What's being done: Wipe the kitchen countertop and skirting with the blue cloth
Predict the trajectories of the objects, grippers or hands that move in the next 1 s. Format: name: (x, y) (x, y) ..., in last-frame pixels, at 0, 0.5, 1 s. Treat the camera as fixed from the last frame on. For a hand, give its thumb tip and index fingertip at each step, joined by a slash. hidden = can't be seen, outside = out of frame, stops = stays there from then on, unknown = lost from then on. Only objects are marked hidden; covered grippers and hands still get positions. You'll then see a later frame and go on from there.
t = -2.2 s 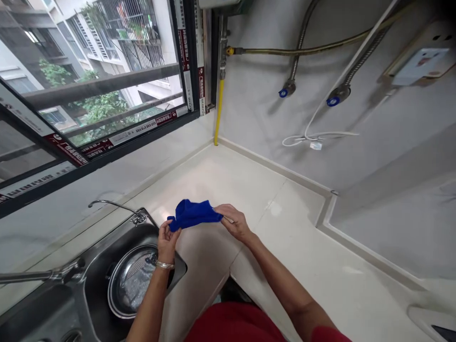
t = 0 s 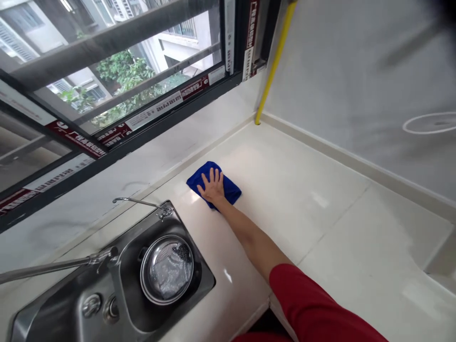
blue cloth: (214, 185) (202, 220) (282, 300)
right hand: (200, 186)/(203, 174) (191, 227)/(183, 219) (270, 299)/(259, 278)

